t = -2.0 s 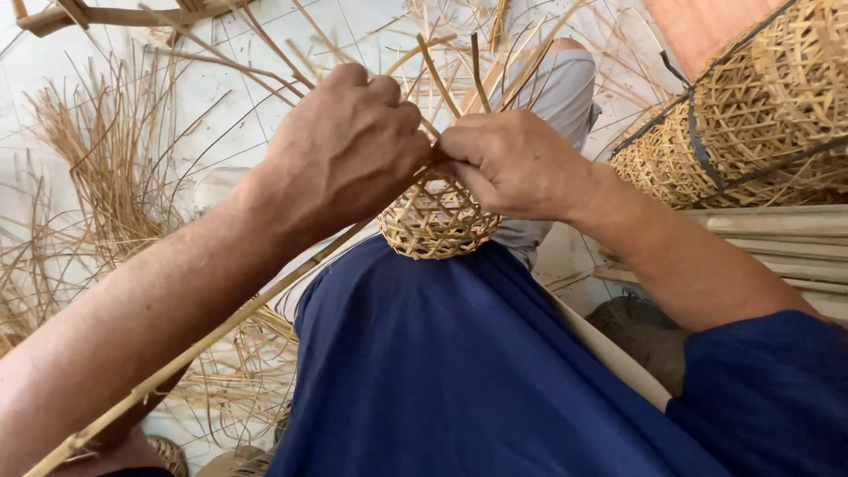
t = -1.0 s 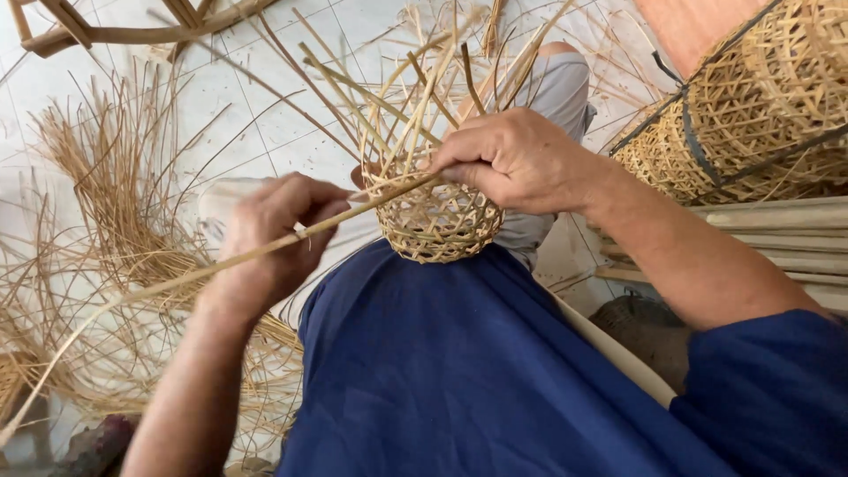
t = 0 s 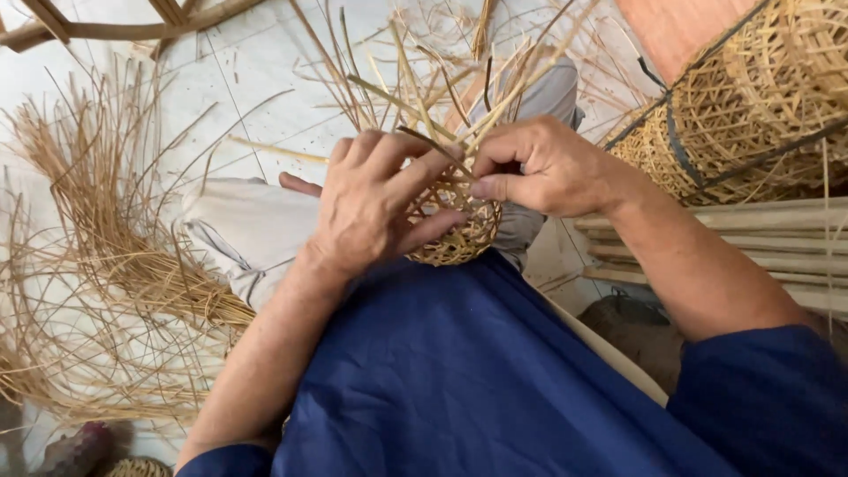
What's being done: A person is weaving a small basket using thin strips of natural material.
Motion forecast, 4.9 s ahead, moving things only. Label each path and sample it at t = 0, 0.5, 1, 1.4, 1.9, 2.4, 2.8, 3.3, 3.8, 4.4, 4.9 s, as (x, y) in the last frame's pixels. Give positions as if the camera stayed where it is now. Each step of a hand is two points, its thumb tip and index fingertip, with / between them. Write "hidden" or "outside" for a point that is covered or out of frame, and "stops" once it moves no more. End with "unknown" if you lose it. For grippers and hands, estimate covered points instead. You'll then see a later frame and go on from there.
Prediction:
long bamboo weaving strip: (298, 154) (300, 161) (284, 172) (274, 177) (276, 204) (287, 204) (293, 204) (293, 205) (290, 202) (282, 210) (280, 209)
left hand: (467, 217)/(455, 149) (452, 212)/(450, 153) (467, 212)/(451, 153) (424, 178)/(449, 172) (429, 187)/(431, 168) (442, 191)/(444, 170) (445, 178)/(449, 163) (442, 180)/(440, 172) (442, 180)/(443, 166) (430, 173)/(430, 158) (431, 171)/(428, 160)
right hand: (470, 193)/(487, 199) (468, 207)/(480, 209) (474, 193)/(480, 194) (465, 186)/(458, 185) (455, 192)/(460, 182) (479, 169)/(469, 174) (437, 152)/(436, 152) (407, 177)/(422, 159) (408, 139)/(409, 134) (435, 161)/(403, 127) (418, 144)/(413, 136)

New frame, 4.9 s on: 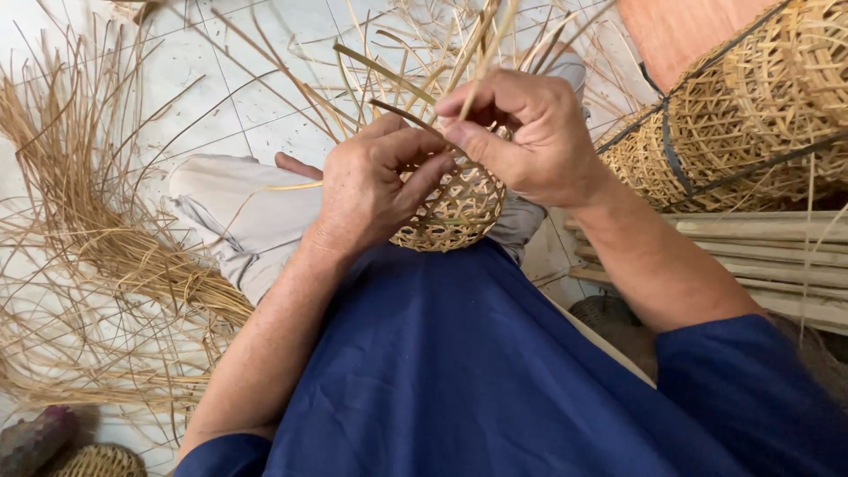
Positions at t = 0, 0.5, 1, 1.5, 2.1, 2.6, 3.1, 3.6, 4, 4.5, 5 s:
long bamboo weaving strip: (292, 187) (293, 188) (295, 182) (289, 186) (281, 194) (291, 194) (292, 198) (296, 195) (337, 173) (256, 291) (232, 264)
left hand: (450, 158)/(447, 147) (436, 157)/(432, 162) (443, 170)/(441, 156) (436, 165)/(435, 155) (427, 170)/(440, 151) (434, 175)/(419, 152) (434, 171)/(423, 147) (438, 174)/(430, 148) (408, 202)/(391, 207) (453, 165)/(443, 151) (438, 129)/(438, 115)
right hand: (443, 128)/(438, 120) (445, 140)/(406, 141) (433, 116)/(427, 105) (437, 149)/(428, 105) (471, 139)/(446, 152) (486, 159)/(471, 160) (476, 194)/(444, 156) (475, 187)/(470, 168) (462, 162)/(460, 167) (456, 167)/(454, 177) (457, 165)/(448, 167)

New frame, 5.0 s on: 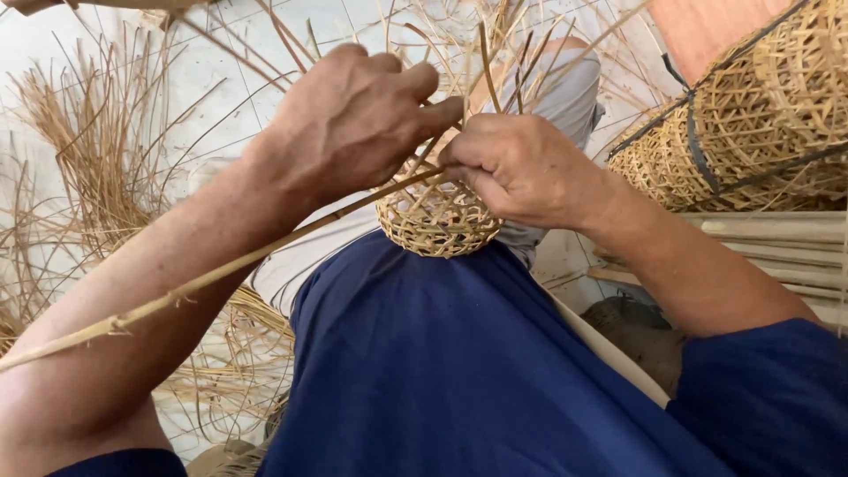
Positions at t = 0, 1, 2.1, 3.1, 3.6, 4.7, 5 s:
small woven bamboo basket: (437, 207) (436, 214) (430, 200) (441, 210) (446, 205) (406, 202) (408, 203)
long bamboo weaving strip: (232, 268) (224, 307) (287, 231) (249, 170) (284, 126) (234, 186) (233, 186)
left hand: (435, 130)/(435, 116) (407, 161)/(385, 156) (333, 209)/(326, 202) (447, 101)/(425, 126) (433, 181)/(418, 153) (390, 157)/(397, 155) (391, 151)/(396, 153)
right hand: (456, 166)/(447, 168) (442, 176)/(445, 178) (443, 167)/(429, 176) (447, 183)/(460, 175) (460, 169)/(463, 169) (410, 165)/(411, 169) (424, 150)/(420, 168)

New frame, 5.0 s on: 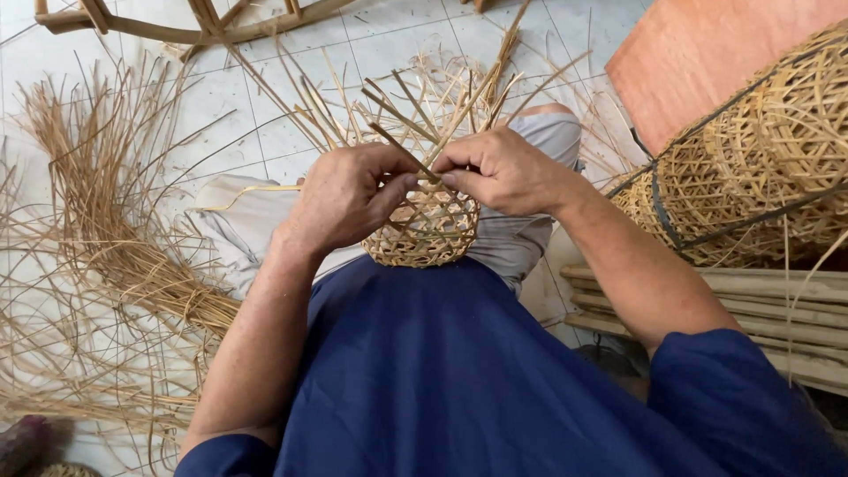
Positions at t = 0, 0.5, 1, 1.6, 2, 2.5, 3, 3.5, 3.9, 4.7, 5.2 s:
small woven bamboo basket: (423, 220) (431, 220) (435, 221) (442, 219) (440, 220) (441, 219) (440, 225) (441, 225) (442, 226) (445, 225) (437, 216)
long bamboo weaving strip: (272, 188) (286, 195) (293, 185) (293, 197) (291, 197) (298, 195) (295, 199) (300, 197) (303, 194) (304, 182) (349, 175)
left hand: (414, 173)/(417, 175) (423, 183)/(435, 179) (428, 178)/(443, 178) (427, 181)/(435, 179) (430, 179)/(437, 178) (430, 183)/(441, 172) (433, 182)/(434, 179) (439, 184)/(450, 174) (433, 185)/(431, 181) (441, 188)/(440, 171) (425, 226)/(434, 218)
right hand: (441, 175)/(436, 191) (450, 190)/(449, 192) (460, 196)/(457, 190) (475, 165)/(470, 162) (452, 152)/(427, 148) (451, 155)/(448, 157) (459, 176)/(436, 164) (461, 169)/(437, 150) (467, 175)/(446, 188) (453, 182)/(451, 198) (447, 182)/(452, 203)

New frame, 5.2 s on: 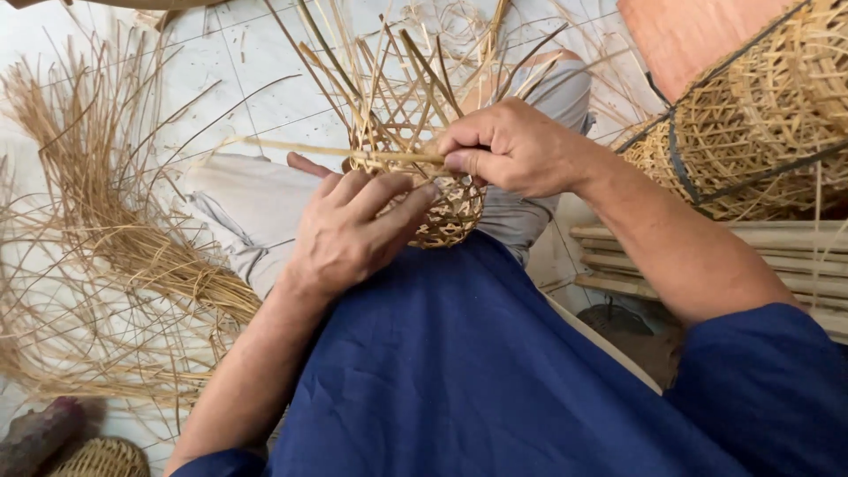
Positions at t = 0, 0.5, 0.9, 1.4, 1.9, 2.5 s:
small woven bamboo basket: (431, 192) (416, 193) (418, 198) (420, 202) (415, 191) (412, 192)
long bamboo weaving strip: (331, 152) (280, 169) (214, 150) (298, 336) (223, 301) (300, 152)
left hand: (418, 204)/(427, 195) (399, 193)/(397, 172) (404, 153)/(417, 128) (408, 137)/(417, 139) (376, 188)/(365, 157) (391, 210)/(384, 208)
right hand: (439, 153)/(447, 176) (423, 158)/(421, 175) (433, 166)/(429, 177) (422, 163)/(435, 167) (426, 163)/(419, 170) (426, 159)/(413, 162)

